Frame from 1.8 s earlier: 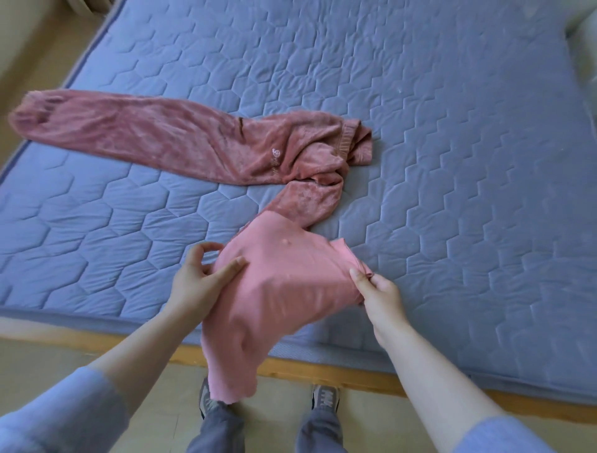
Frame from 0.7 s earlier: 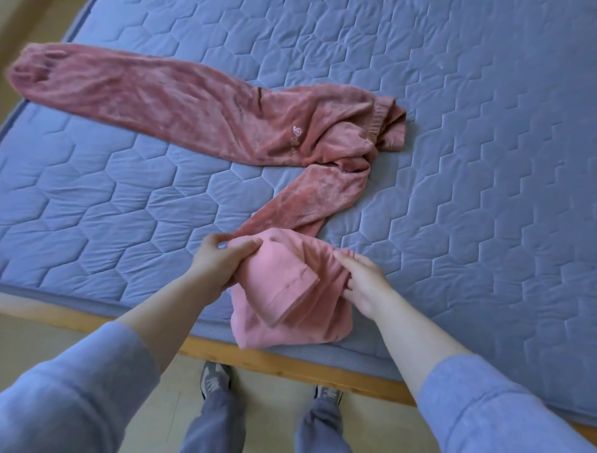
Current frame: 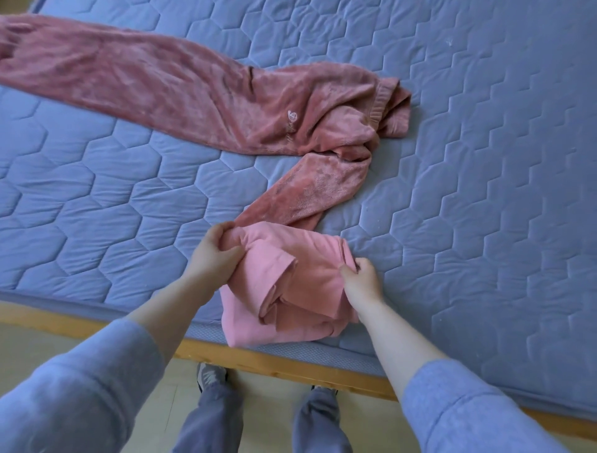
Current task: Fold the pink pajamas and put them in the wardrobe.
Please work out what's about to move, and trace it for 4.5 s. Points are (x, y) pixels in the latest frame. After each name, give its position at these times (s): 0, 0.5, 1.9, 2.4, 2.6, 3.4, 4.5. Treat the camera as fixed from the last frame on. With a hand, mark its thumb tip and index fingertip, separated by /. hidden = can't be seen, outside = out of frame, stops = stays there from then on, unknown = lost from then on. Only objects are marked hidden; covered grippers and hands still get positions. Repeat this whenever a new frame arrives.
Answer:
left hand: (242, 246)/(236, 221) (235, 270)/(232, 226) (235, 316)/(223, 291) (224, 320)/(221, 289) (222, 319)/(220, 286) (250, 268)/(226, 273) unknown
right hand: (341, 267)/(344, 265) (324, 287)/(332, 295) (344, 319)/(352, 302) (298, 317)/(292, 310) (306, 341)/(302, 338) (311, 309)/(341, 300) unknown

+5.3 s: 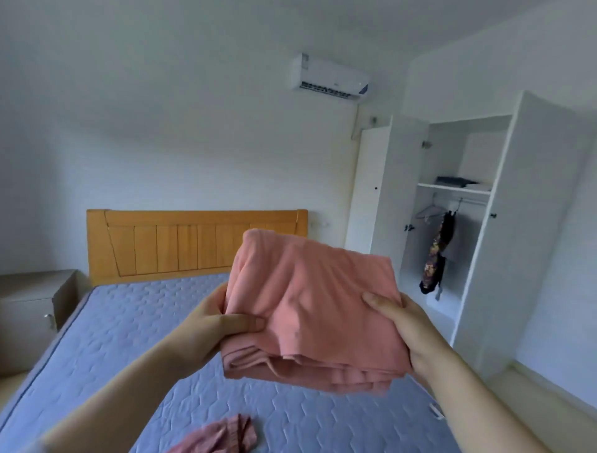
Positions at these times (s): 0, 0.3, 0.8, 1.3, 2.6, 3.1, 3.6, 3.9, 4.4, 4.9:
light pink pajamas: (312, 313) (460, 322) outside outside outside outside (563, 228) (505, 217) (448, 205) (420, 198)
left hand: (262, 330)/(261, 291) (417, 301)/(391, 279) outside outside outside outside (553, 212)/(525, 216) (498, 203)/(476, 208) (443, 193)/(430, 197) (414, 187)/(406, 190)
right hand: (363, 299)/(364, 291) (526, 301)/(524, 291) outside outside outside outside (583, 211)/(579, 213) (520, 199)/(514, 202) (460, 188)/(455, 195) (431, 185)/(429, 187)

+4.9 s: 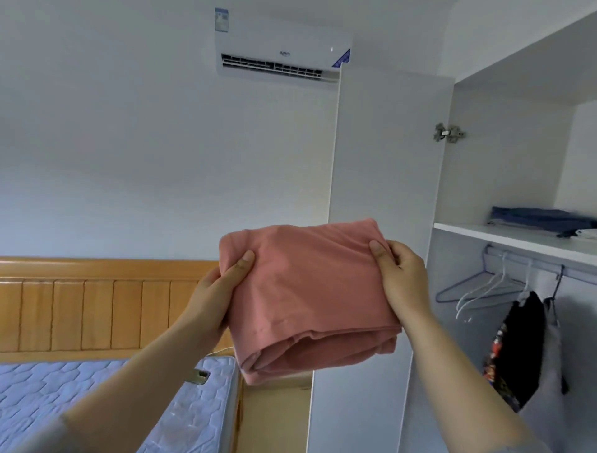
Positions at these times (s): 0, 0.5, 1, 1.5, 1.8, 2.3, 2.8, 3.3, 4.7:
light pink pajamas: (310, 297) (413, 272) (511, 260) (558, 224) outside outside outside outside outside
left hand: (254, 256)/(253, 260) (367, 231)/(369, 239) (461, 223)/(466, 234) (512, 203)/(524, 202) (551, 195)/(560, 194) outside outside outside outside
right hand: (374, 241)/(368, 250) (465, 224)/(463, 237) (571, 212)/(570, 227) outside outside outside outside outside outside

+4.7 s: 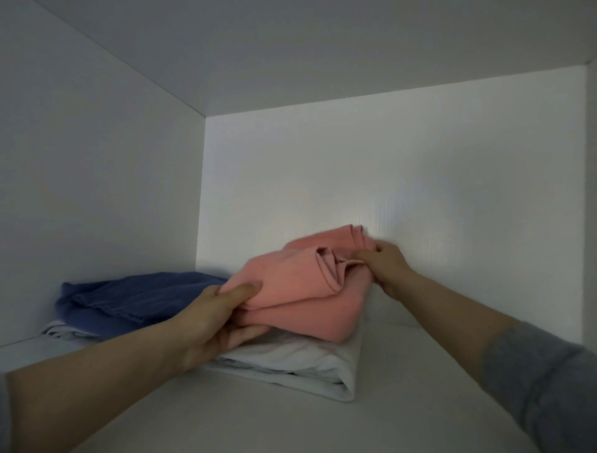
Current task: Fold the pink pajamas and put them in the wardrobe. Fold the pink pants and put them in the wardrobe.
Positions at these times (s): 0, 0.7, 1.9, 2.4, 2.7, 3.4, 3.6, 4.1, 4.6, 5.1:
light pink pajamas: (303, 288) (315, 309) outside outside outside hidden hidden hidden hidden hidden
left hand: (264, 285)/(257, 291) (322, 336)/(334, 276) outside/(319, 430) unknown
right hand: (348, 260)/(349, 255) (353, 299)/(358, 320) unknown

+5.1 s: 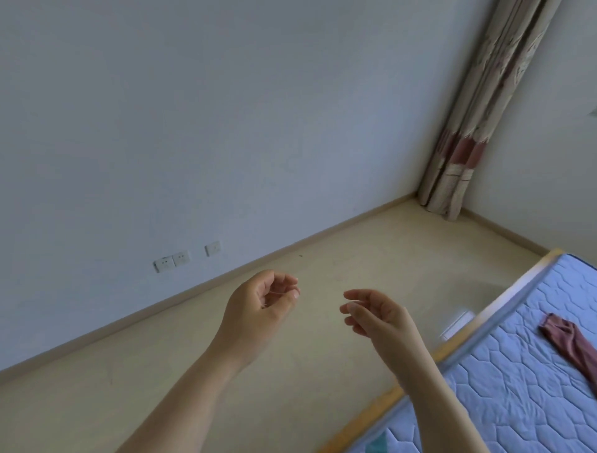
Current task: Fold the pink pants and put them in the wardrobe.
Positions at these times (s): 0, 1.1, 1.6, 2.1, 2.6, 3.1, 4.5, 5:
dusty pink fleece pants: (576, 347) (576, 347) (576, 347) (576, 347) (576, 347) (576, 347) (576, 347) outside
left hand: (296, 291)/(299, 284) (355, 163)/(358, 159) (451, 162)/(455, 159) (513, 163)/(518, 160) outside outside outside outside
right hand: (350, 306)/(344, 295) (377, 178)/(378, 172) (472, 180)/(474, 175) (526, 188)/(529, 186) outside outside outside outside

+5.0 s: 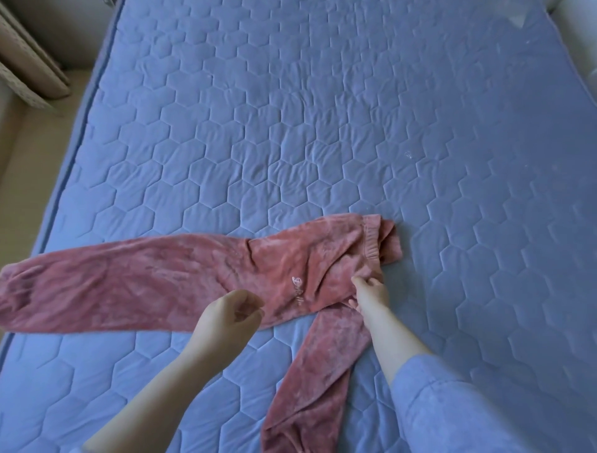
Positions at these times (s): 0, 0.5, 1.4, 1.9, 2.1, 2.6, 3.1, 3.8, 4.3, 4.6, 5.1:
dusty pink fleece pants: (257, 282) (280, 271) hidden hidden hidden hidden hidden hidden hidden hidden hidden
left hand: (258, 314)/(263, 309) (233, 297)/(237, 291) unknown
right hand: (354, 278)/(353, 281) (402, 235)/(419, 246) unknown

